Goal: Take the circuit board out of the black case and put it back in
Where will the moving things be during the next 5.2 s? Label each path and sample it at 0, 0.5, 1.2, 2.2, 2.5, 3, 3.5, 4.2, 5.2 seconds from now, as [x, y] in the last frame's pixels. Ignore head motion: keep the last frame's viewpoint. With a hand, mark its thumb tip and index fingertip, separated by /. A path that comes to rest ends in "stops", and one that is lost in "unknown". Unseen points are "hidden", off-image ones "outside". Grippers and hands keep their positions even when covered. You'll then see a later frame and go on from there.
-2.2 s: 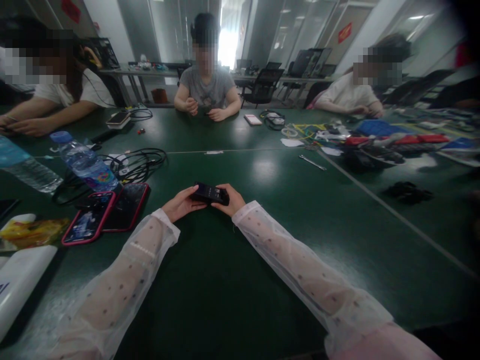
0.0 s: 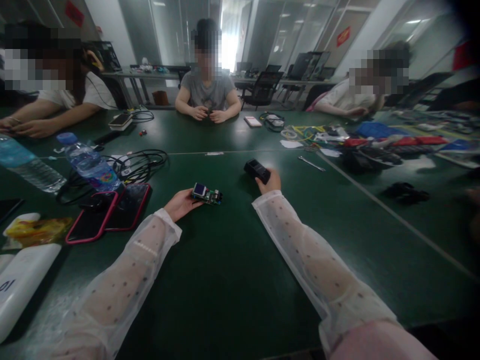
black plastic case: [257, 171] [256, 173] [256, 173] [211, 191] [209, 195] [209, 194] stops
left hand: [196, 190]/[201, 188] [196, 189]/[202, 186] [197, 188]/[202, 187] [192, 185]/[199, 187] [197, 186]/[201, 186] [200, 190]/[204, 187] [200, 192]/[204, 185] [200, 190]/[205, 188] [192, 181]/[205, 187]
right hand: [257, 179]/[266, 169] [256, 180]/[264, 170] [256, 181]/[264, 171] [213, 202]/[216, 186] [211, 207]/[214, 190] [213, 205]/[214, 189] [213, 204]/[213, 188] [213, 204]/[214, 187] [213, 202]/[217, 185]

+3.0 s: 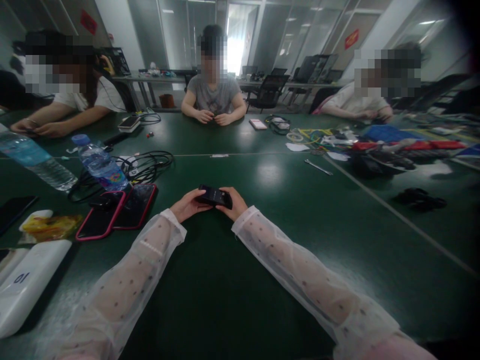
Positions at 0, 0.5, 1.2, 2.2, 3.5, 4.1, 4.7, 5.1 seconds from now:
black plastic case: [215, 196] [214, 196] [215, 196] [216, 194] [255, 177] stops
left hand: [205, 192]/[209, 189] [205, 194]/[209, 187] [205, 191]/[210, 190] [198, 182]/[210, 189] [202, 190]/[210, 190] stops
right hand: [218, 207]/[220, 191] [218, 206]/[219, 189] [218, 206]/[219, 189] [218, 204]/[223, 187] [255, 184]/[262, 173] stops

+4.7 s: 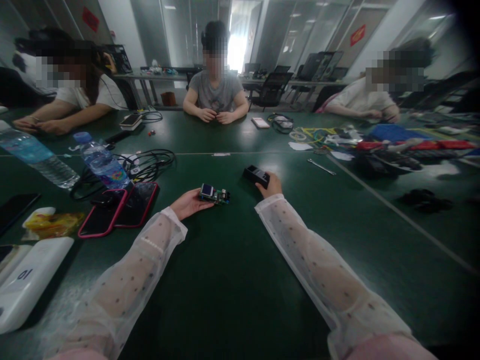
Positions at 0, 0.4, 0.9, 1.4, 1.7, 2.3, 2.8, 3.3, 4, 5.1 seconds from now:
black plastic case: [257, 176] [257, 175] [251, 173] [221, 187] [216, 194] [215, 196] [216, 196] [216, 195] [216, 195] [222, 190]
right hand: [257, 184]/[264, 172] [257, 184]/[265, 173] [249, 181]/[259, 171] [222, 198]/[226, 181] [219, 206]/[220, 189] [219, 206]/[220, 188] [220, 206]/[221, 189] [221, 205]/[221, 189] [221, 205]/[221, 188] [223, 202]/[227, 185]

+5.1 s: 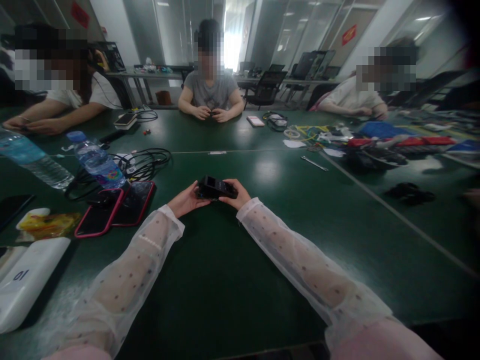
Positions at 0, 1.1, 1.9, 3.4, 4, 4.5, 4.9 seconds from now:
black plastic case: [218, 187] [260, 173] [260, 173] [244, 170] [218, 185] [217, 192] [215, 193]
right hand: [219, 199]/[224, 183] [259, 180]/[267, 170] [259, 181]/[268, 170] [244, 177]/[251, 167] [222, 195]/[223, 179] [219, 202]/[220, 186] [218, 201]/[219, 186]

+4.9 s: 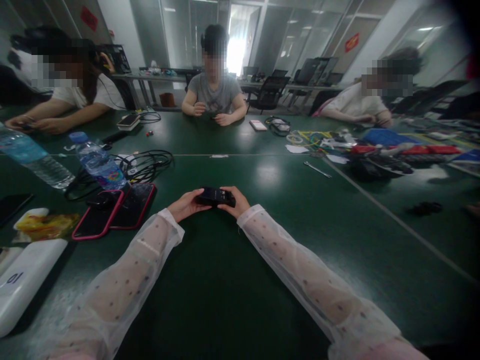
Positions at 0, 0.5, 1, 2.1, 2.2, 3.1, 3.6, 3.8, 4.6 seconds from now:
black plastic case: [216, 197] [215, 197] [215, 196] [217, 195] [218, 194] [264, 177] stops
right hand: [219, 206]/[220, 190] [218, 206]/[220, 190] [219, 206]/[220, 190] [219, 205]/[222, 190] [220, 204]/[224, 188] [262, 184]/[271, 176] stops

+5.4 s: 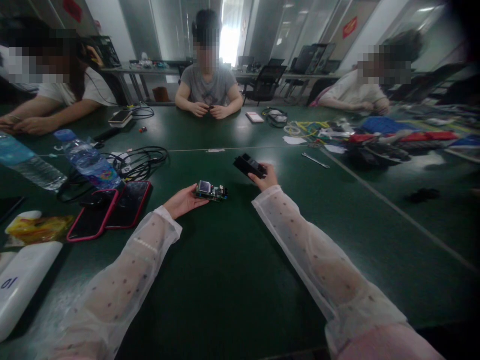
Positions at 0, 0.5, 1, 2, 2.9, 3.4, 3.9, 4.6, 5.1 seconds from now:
black plastic case: [250, 166] [219, 184] [212, 192] [213, 192] [213, 193] [213, 192] [213, 192] [214, 191] [235, 167]
right hand: [249, 175]/[258, 165] [221, 196]/[224, 179] [217, 204]/[218, 187] [217, 204]/[219, 187] [217, 203]/[219, 186] [217, 203]/[219, 187] [217, 203]/[219, 187] [217, 203]/[219, 186] [233, 180]/[242, 165]

